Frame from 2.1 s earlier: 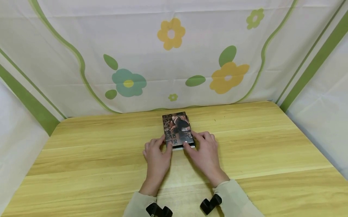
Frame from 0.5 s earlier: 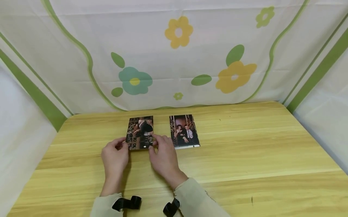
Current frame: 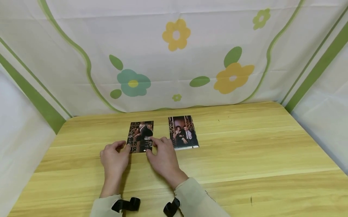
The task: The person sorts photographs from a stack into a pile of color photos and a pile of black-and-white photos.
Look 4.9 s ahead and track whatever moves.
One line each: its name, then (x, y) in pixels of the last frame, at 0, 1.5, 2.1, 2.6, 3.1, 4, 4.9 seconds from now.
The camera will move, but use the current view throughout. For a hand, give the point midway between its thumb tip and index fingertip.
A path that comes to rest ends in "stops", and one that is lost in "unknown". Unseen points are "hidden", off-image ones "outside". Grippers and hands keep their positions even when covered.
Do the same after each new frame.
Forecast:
left hand: (125, 145) (138, 139) (157, 140) (158, 140) (166, 141) (174, 141) (173, 140)
right hand: (148, 145) (156, 142) (192, 134) (200, 132) (197, 135) (193, 138) (192, 138)

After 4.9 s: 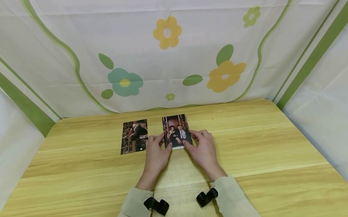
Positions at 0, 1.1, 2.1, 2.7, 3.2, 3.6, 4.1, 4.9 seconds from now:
color photo of a seated couple with a red background: (177, 131) (176, 129) (169, 125) (138, 131) (130, 133) (133, 136) stops
left hand: (167, 140) (165, 137) (156, 134) (123, 138) (115, 141) (120, 146) (123, 145) (130, 140)
right hand: (187, 137) (186, 135) (180, 134) (149, 139) (141, 141) (142, 143) (142, 144) (161, 137)

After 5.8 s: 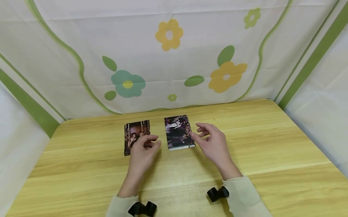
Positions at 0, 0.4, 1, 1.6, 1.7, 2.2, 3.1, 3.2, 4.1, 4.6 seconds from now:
color photo with purple and pink flowers: (179, 131) (179, 131) (179, 131) (179, 130) (178, 130) (179, 131) (179, 130) (179, 130) (177, 126) (175, 121)
left hand: (158, 141) (169, 143) (169, 142) (169, 142) (169, 143) (169, 142) (169, 142) (169, 142) (167, 138) (163, 134)
right hand: (194, 130) (193, 133) (192, 135) (190, 137) (190, 137) (190, 138) (190, 138) (190, 138) (188, 134) (188, 130)

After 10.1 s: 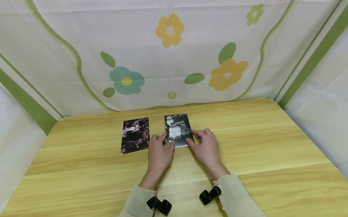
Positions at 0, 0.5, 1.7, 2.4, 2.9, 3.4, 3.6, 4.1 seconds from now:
black-and-white photo with a bright white patch: (179, 130) (178, 128) (216, 121) (216, 128) stops
left hand: (170, 139) (169, 136) (207, 130) (210, 138) (206, 136) (177, 140) (166, 143) (167, 141)
right hand: (189, 136) (189, 134) (228, 125) (229, 132) (222, 128) (193, 134) stops

